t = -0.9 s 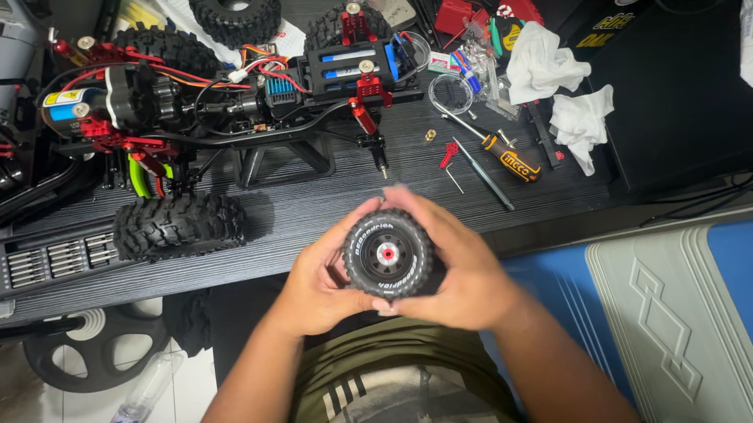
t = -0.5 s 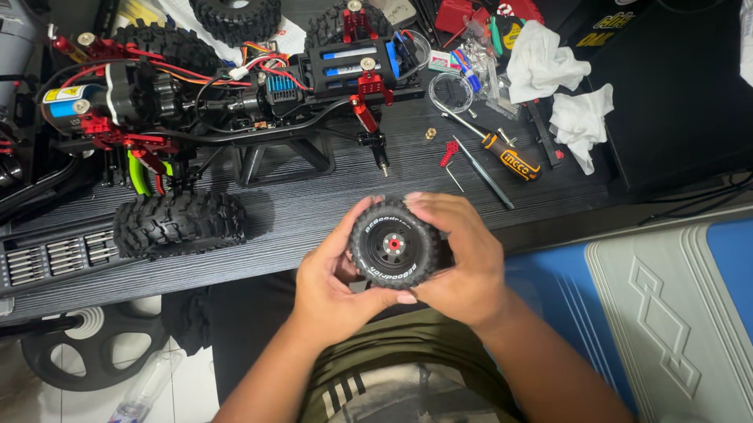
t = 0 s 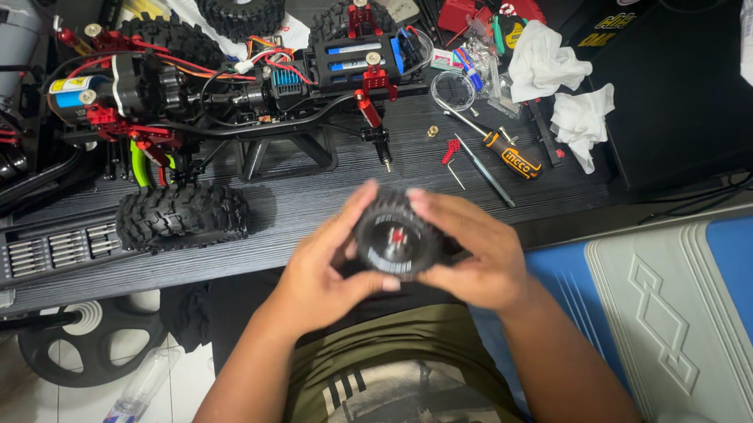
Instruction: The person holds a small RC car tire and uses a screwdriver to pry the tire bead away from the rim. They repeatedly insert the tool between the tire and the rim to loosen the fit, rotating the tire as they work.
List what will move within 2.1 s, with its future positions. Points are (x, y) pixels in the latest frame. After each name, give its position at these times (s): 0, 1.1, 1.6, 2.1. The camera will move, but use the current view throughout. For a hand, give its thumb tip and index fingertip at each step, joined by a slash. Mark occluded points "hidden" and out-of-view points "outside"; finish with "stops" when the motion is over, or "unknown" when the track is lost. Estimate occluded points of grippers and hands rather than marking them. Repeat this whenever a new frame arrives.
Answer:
small black RC tire with white lettering: (397, 236) (391, 210) (396, 217) (374, 212)
left hand: (391, 286)/(369, 191) (387, 257)/(365, 171) (388, 246)/(385, 195) (337, 245)/(357, 202)
right hand: (411, 274)/(420, 205) (394, 247)/(380, 167) (424, 239)/(411, 206) (423, 233)/(389, 202)

